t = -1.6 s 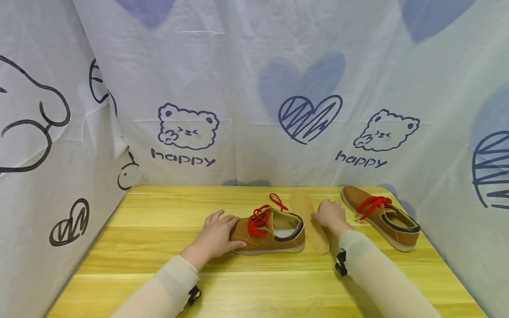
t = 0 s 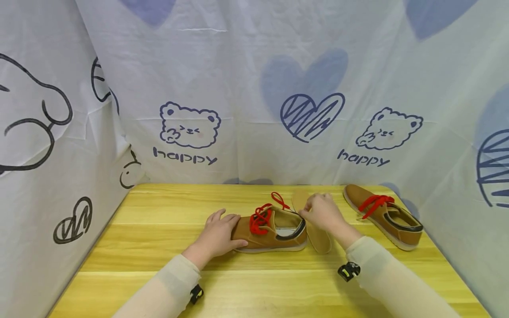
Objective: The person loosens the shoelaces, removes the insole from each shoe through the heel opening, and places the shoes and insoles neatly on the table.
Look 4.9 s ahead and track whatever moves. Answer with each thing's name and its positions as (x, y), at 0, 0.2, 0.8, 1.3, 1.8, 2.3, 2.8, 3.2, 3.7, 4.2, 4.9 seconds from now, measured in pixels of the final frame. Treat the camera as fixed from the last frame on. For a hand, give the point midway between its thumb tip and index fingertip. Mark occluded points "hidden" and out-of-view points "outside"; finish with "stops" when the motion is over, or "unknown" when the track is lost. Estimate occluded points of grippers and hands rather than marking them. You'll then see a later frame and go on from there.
brown shoe with red laces: (269, 231) (269, 232) (266, 232) (265, 232) (263, 233) (263, 235) (262, 235) (262, 234) (263, 234) (261, 234) (258, 234)
left hand: (243, 225) (243, 224) (241, 218) (239, 218) (236, 221) (240, 205) (243, 216) (253, 227) (254, 223) (248, 220) (245, 220)
right hand: (299, 211) (297, 213) (296, 222) (290, 217) (289, 220) (284, 230) (279, 219) (276, 218) (275, 221) (272, 224) (270, 226)

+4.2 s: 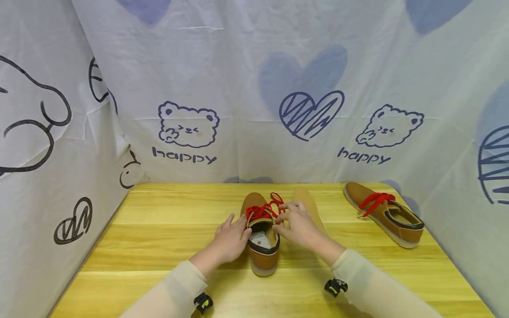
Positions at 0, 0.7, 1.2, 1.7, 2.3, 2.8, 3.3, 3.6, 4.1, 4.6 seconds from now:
brown shoe with red laces: (261, 233) (258, 233) (258, 233) (259, 232) (258, 232) (258, 231) (254, 231) (250, 230) (239, 231) (225, 230)
left hand: (248, 219) (245, 219) (245, 216) (255, 209) (273, 210) (270, 217) (264, 218) (261, 218) (249, 219) (234, 218)
right hand: (271, 223) (270, 225) (273, 225) (280, 225) (290, 225) (300, 226) (311, 223) (315, 224) (323, 223) (330, 220)

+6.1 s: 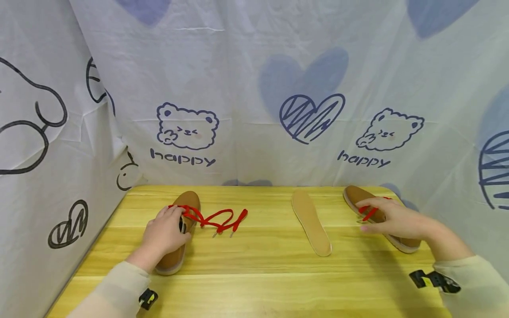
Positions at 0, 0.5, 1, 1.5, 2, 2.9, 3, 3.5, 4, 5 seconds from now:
brown shoe with red laces: (178, 232) (164, 232) (149, 231) (140, 231) (134, 231) (129, 231) stops
left hand: (189, 218) (175, 217) (162, 216) (152, 217) (148, 218) (142, 218) (143, 217) (145, 216) (151, 212) (176, 215)
right hand: (350, 213) (359, 210) (367, 207) (372, 202) unknown

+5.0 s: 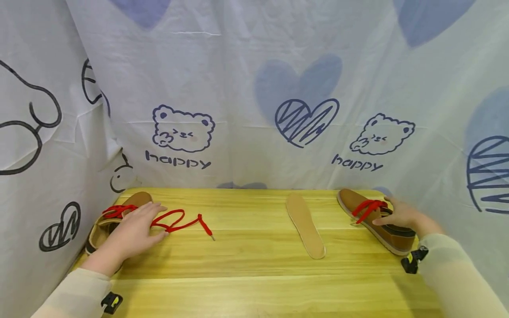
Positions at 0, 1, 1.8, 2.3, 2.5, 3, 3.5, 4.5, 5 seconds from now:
brown shoe with red laces: (377, 221) (377, 221) (376, 220) (375, 220) (375, 221) (374, 223) (370, 223) (351, 223) (339, 224)
left hand: (170, 217) (198, 224) (210, 226) (214, 225) (216, 225) unknown
right hand: (370, 207) (369, 212) (371, 216) (369, 215) (370, 216) (372, 217) (368, 216) (351, 216) (339, 218)

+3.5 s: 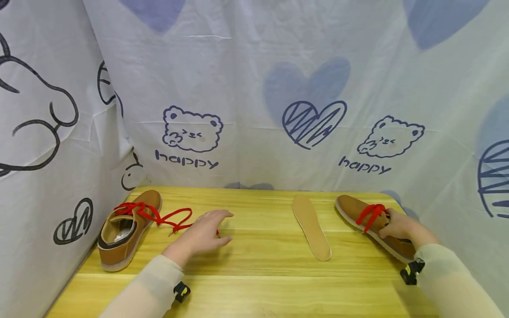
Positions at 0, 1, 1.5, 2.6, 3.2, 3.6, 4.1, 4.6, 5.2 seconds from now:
brown shoe with red laces: (377, 226) (358, 225) (345, 226) (326, 231) (321, 235) (311, 237) (297, 241) (281, 245) (270, 253)
left hand: (233, 222) (256, 220) (268, 218) (288, 214) (287, 222) (279, 227) (265, 233) (252, 237) (241, 246)
right hand: (375, 218) (358, 218) (345, 220) (326, 224) (319, 228) (312, 229) (298, 232) (284, 235) (274, 242)

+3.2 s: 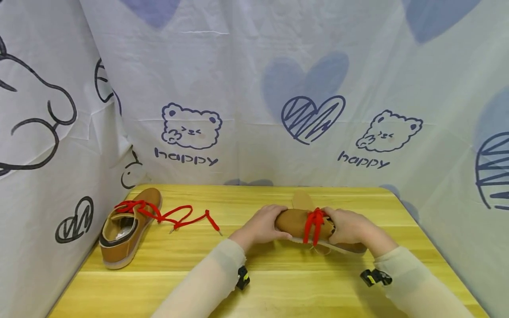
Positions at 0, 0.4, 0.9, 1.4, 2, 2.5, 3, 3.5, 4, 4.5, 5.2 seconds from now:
brown shoe with red laces: (321, 230) (311, 232) (297, 236) (282, 240) (270, 248) stops
left hand: (287, 218) (279, 223) (266, 229) (253, 233) (242, 242) stops
right hand: (319, 223) (312, 224) (299, 227) (284, 230) (274, 237) (273, 240) (277, 240) (286, 240) (284, 240) (280, 232) (257, 226)

